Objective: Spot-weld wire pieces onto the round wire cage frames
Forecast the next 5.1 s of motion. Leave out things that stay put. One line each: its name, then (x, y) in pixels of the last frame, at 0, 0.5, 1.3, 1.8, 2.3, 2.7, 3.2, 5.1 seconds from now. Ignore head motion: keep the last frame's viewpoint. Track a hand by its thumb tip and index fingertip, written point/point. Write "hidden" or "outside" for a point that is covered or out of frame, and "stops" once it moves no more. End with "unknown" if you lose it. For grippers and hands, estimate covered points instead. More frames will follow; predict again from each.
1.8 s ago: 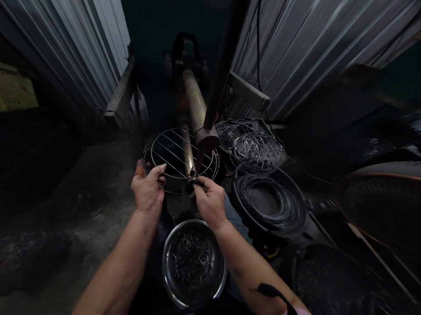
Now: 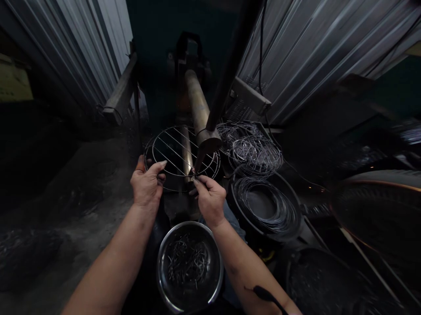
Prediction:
round wire cage frame: (182, 158) (184, 160) (186, 160) (185, 160) (178, 165) (171, 168) (166, 172) (173, 177)
left hand: (167, 162)/(152, 159) (168, 160)/(151, 158) (168, 160)/(150, 155) (156, 150)/(150, 149) unknown
right hand: (195, 179)/(192, 177) (198, 182)/(194, 181) (196, 183)/(194, 182) (198, 183)/(195, 182) (210, 189)/(209, 182) (182, 249)/(179, 247) (185, 255)/(169, 259) (127, 43)/(134, 44)

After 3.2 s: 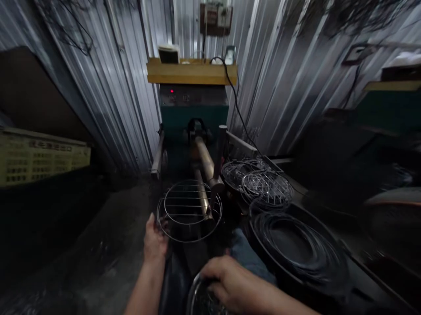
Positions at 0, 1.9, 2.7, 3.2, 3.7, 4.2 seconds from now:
round wire cage frame: (189, 211) (194, 216) (193, 208) (195, 207) (194, 204) (196, 202)
left hand: (160, 215)/(163, 216) (185, 234)/(186, 226) (173, 205)/(166, 198) (182, 210)/(172, 204) (178, 205)/(170, 200) (180, 204)/(173, 199)
right hand: (214, 288)/(201, 294) (164, 131)/(167, 130) (234, 248)/(230, 253) (219, 225)/(214, 225) (215, 227)/(212, 226) (214, 219)/(211, 217)

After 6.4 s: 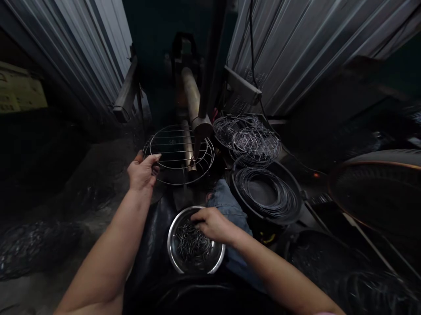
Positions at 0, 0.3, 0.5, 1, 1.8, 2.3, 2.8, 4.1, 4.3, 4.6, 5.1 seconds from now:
round wire cage frame: (179, 154) (182, 156) (180, 154) (179, 151) (181, 151) (182, 151) (173, 150) (173, 149) (167, 157) (167, 175) (170, 187)
short wire piece: hidden (196, 171) (193, 170) (194, 169) (193, 166) (194, 168) (192, 172) (204, 170) hidden hidden hidden
left hand: (160, 155)/(146, 151) (166, 158)/(154, 154) (165, 156)/(152, 153) (164, 154)/(151, 151) (165, 150)/(153, 148) (165, 151)/(154, 148) (160, 149)/(146, 149) (147, 149)/(131, 132) (140, 162)/(124, 145) (129, 185)/(126, 179) (135, 199)/(135, 197)
right hand: (198, 226)/(187, 224) (200, 175)/(195, 173) (196, 174)/(192, 172) (196, 173)/(194, 172) (195, 167)/(193, 167) (195, 170)/(193, 169) (193, 176)/(190, 173) (205, 175)/(206, 172) (202, 185)/(201, 180) (191, 206)/(182, 204) (188, 230)/(182, 231)

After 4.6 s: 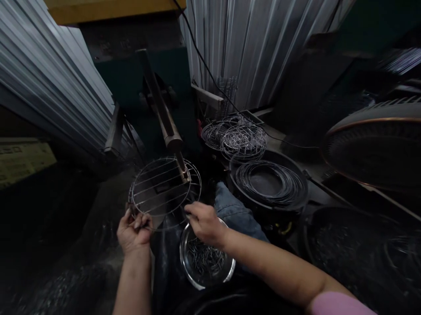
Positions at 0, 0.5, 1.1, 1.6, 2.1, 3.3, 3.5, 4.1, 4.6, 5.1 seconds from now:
round wire cage frame: (164, 192) (170, 204) (178, 198) (186, 191) (184, 187) (168, 169) (169, 169) (170, 167) stops
left hand: (132, 210)/(129, 207) (142, 223)/(142, 221) (144, 216)/(146, 214) (165, 201)/(157, 198) (165, 199)/(156, 195) (158, 181)/(146, 186) (158, 180)/(148, 183) (161, 178)/(150, 178) stops
right hand: (190, 216)/(182, 215) (194, 239)/(188, 241) (199, 230)/(191, 230) (211, 212)/(202, 210) (215, 202)/(206, 198) (201, 250)/(197, 249) (197, 227)/(189, 228) (189, 186)/(185, 186) stops

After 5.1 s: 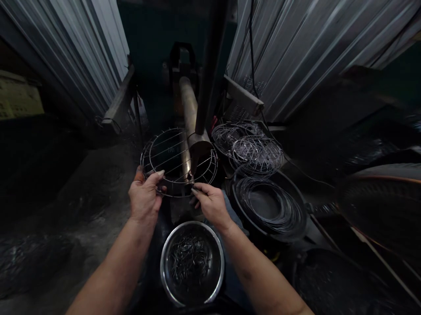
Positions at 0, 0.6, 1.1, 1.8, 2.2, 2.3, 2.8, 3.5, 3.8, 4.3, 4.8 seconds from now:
left hand: (164, 171)/(152, 167) (165, 170)/(155, 167) (165, 168)/(154, 164) (166, 167)/(153, 166) (162, 160)/(149, 157) (163, 162)/(151, 158) (158, 169)/(146, 169) (164, 171)/(151, 170) (164, 170)/(151, 168) (166, 170)/(152, 167) (167, 167)/(154, 167)
right hand: (192, 190)/(189, 188) (195, 187)/(192, 186) (193, 184)/(191, 182) (192, 180)/(191, 183) (184, 230)/(179, 230) (181, 255)/(178, 255) (187, 250)/(179, 250) (191, 190)/(187, 188) (192, 188)/(190, 187) (192, 188)/(190, 187) (192, 184)/(191, 183)

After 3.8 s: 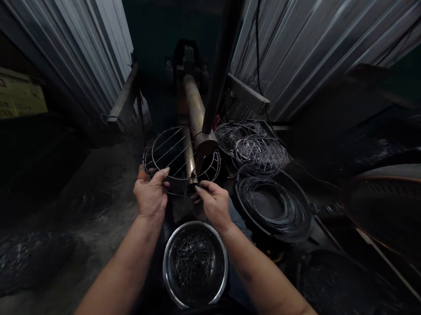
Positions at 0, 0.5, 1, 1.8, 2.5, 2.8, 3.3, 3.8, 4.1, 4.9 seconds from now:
short wire piece: hidden hidden hidden hidden (194, 204) (194, 183) (195, 182) (196, 181) stops
left hand: (169, 169)/(156, 167) (171, 169)/(156, 166) (172, 166)/(159, 166) (165, 154)/(155, 151) (161, 172)/(148, 174) (166, 171)/(150, 171) (167, 167)/(154, 167) (170, 169)/(154, 166) (169, 167)/(154, 166) (169, 165)/(154, 168)
right hand: (196, 187)/(194, 186) (197, 187)/(195, 186) (197, 183)/(195, 182) (187, 242)/(181, 241) (197, 210)/(190, 210) (198, 187)/(191, 185) (197, 186)/(194, 184) (199, 182)/(197, 182) (199, 180)/(196, 180) (198, 179)/(195, 178)

